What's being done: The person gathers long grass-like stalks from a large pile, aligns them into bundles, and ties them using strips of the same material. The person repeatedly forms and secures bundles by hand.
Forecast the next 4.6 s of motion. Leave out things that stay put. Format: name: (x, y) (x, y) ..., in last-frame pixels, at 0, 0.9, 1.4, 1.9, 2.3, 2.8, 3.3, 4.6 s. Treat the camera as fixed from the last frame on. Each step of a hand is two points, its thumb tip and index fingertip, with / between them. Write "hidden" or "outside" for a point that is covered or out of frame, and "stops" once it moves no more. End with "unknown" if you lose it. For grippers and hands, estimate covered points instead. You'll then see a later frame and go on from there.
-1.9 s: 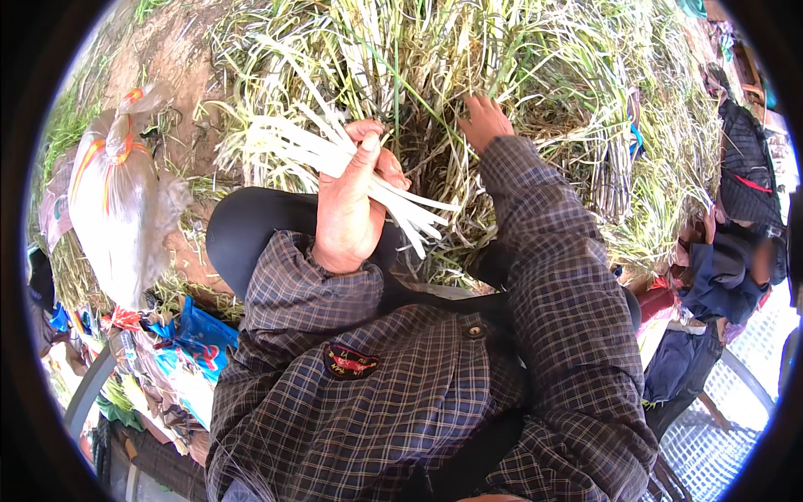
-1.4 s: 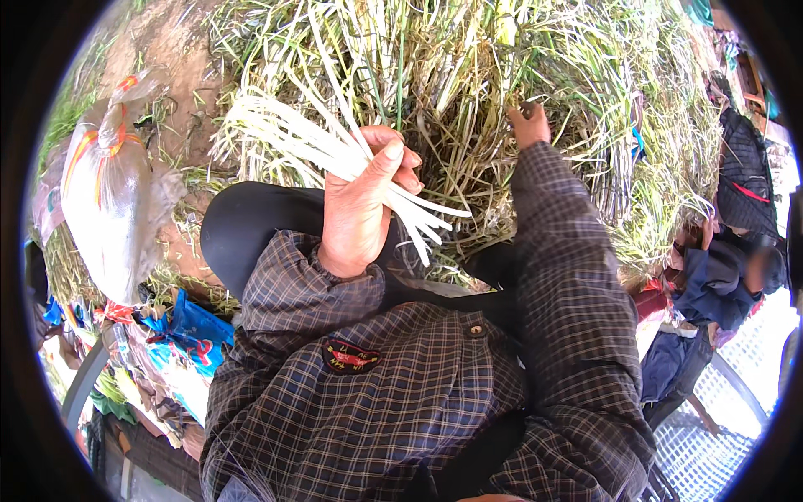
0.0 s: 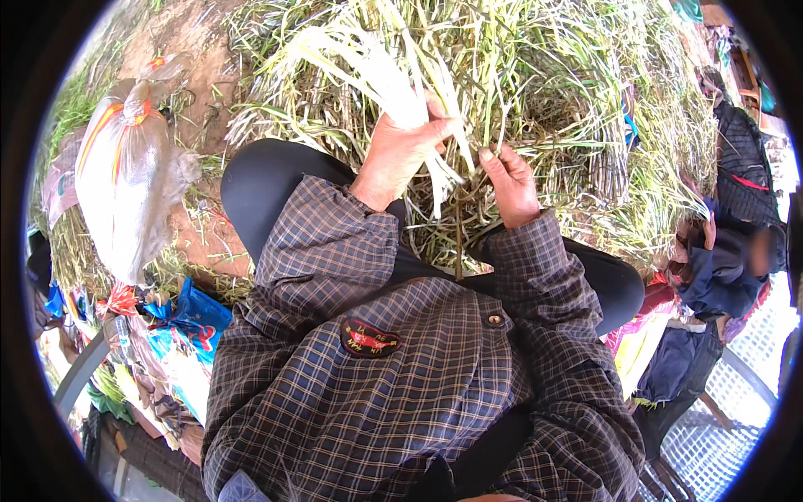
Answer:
bundle of pale peeled stalks: (397, 95) (377, 96) (304, 89) (303, 91) (392, 104) (359, 104) (363, 92) (309, 89)
single leafy pale stalk: (454, 119) (438, 103) (394, 110) (401, 94) (414, 99) hidden hidden hidden
left hand: (451, 119)/(441, 113) (438, 112)/(433, 102) (351, 68)/(341, 55) (354, 70)/(344, 57) (429, 112)/(437, 102) (388, 88)/(388, 85) (410, 96)/(420, 88) (348, 66)/(337, 62)
right hand: (481, 154)/(474, 151) (453, 134)/(462, 123) (475, 240)/(481, 237) (455, 173)/(456, 174) (448, 173)/(446, 149) (500, 178)/(499, 161) (513, 117)/(512, 110) (534, 158)/(548, 157)

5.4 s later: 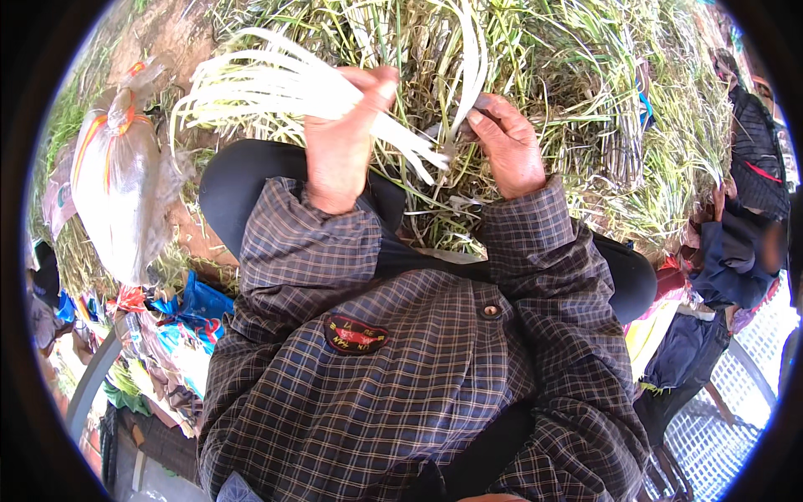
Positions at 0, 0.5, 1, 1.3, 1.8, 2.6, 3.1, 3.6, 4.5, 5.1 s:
bundle of pale peeled stalks: (329, 95) (369, 94) (305, 101) (289, 96) (286, 94) (262, 94) (351, 109) (326, 94) (318, 104) (386, 92)
single leafy pale stalk: (472, 85) (439, 90) (386, 82) (364, 74) (378, 82) (368, 85) (384, 90) hidden hidden hidden
single leafy pale stalk: hidden hidden hidden hidden hidden hidden hidden hidden (539, 69) (504, 85)
left hand: (391, 91)/(382, 80) (429, 112)/(421, 99) (345, 75)/(328, 73) (323, 68)/(307, 67) (326, 67)/(314, 69) (261, 65)/(268, 58) (387, 96)/(388, 85) (360, 81)/(366, 77) (353, 83)/(360, 74) (445, 129)/(439, 114)
right hand: (469, 115)/(461, 99) (436, 132)/(431, 120) (543, 119)/(540, 118) (564, 114)/(555, 120) (455, 133)/(457, 137) (518, 186)/(525, 183) (444, 142)/(432, 134) (494, 94)/(493, 88) (632, 94)/(612, 82) (493, 131)/(493, 126)

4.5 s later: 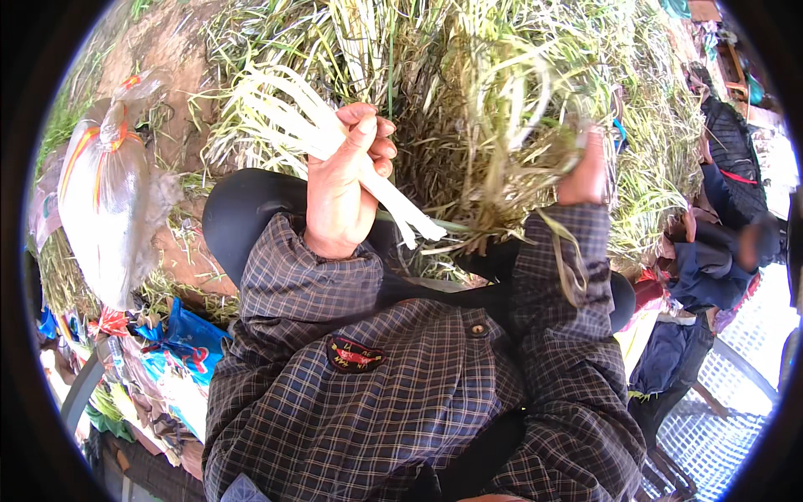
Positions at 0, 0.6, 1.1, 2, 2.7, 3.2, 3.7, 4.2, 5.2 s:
bundle of pale peeled stalks: (329, 141) (390, 130) (385, 132) (344, 132) (281, 138) (297, 137) (375, 156) (376, 145) (279, 160)
single leafy pale stalk: (524, 107) (494, 123) (449, 138) (417, 116) (378, 113) (382, 134) (423, 179) (418, 188) hidden
left hand: (363, 122)/(369, 113) (443, 167)/(437, 152) (440, 152)/(429, 138) (401, 133)/(388, 126) (320, 104)/(306, 109) (323, 105)/(309, 108) (418, 162)/(426, 145) (418, 163)/(426, 160) (238, 111)/(254, 95)
right hand: (609, 127)/(591, 116) (483, 167)/(483, 162) (474, 159)/(476, 165) (441, 178)/(442, 166) (508, 174)/(508, 177) (443, 203)/(437, 184) (437, 203)/(436, 191) (420, 207)/(419, 205) (448, 138)/(454, 136)

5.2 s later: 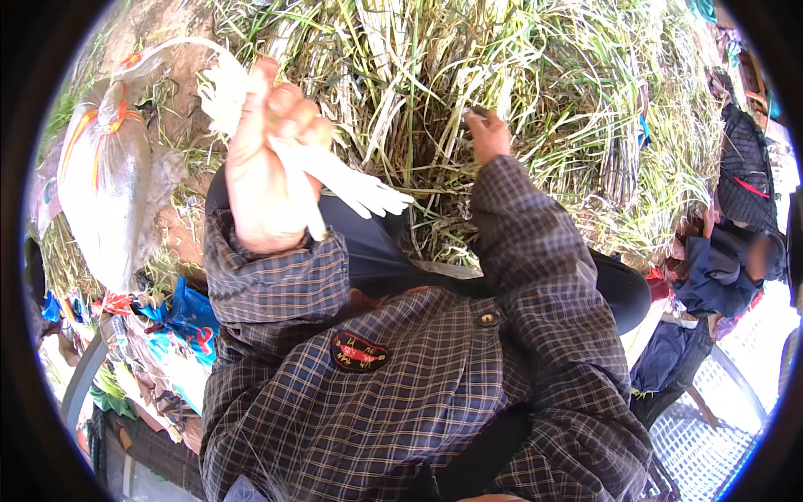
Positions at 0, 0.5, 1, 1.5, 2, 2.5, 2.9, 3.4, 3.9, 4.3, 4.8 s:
bundle of pale peeled stalks: (289, 144) (305, 131) (343, 125) (401, 120) (426, 115) (402, 106) (368, 106) (415, 113) (415, 109) (335, 93) (385, 104)
single leafy pale stalk: hidden (581, 118) (575, 115) (517, 121) (496, 132) (452, 136) (425, 153) (454, 142) (456, 137) (419, 126) (442, 143)
left hand: (242, 89)/(261, 70) (302, 78)/(313, 78) (382, 104)/(389, 83) (458, 138)/(455, 115) (482, 145)/(473, 129) (454, 124)/(444, 99) (421, 111)/(413, 85) (466, 145)/(460, 121) (458, 133)/(457, 122) (398, 87)/(393, 73) (440, 116)/(437, 100)
right hand: (470, 120)/(475, 118) (575, 128)/(567, 124) (562, 136)/(560, 124) (536, 151)/(535, 137) (500, 177)/(506, 161) (580, 160)/(578, 159) (543, 145)/(555, 136) (481, 127)/(475, 108) (483, 123)/(486, 118) (534, 162)/(539, 173) (459, 127)/(454, 122)

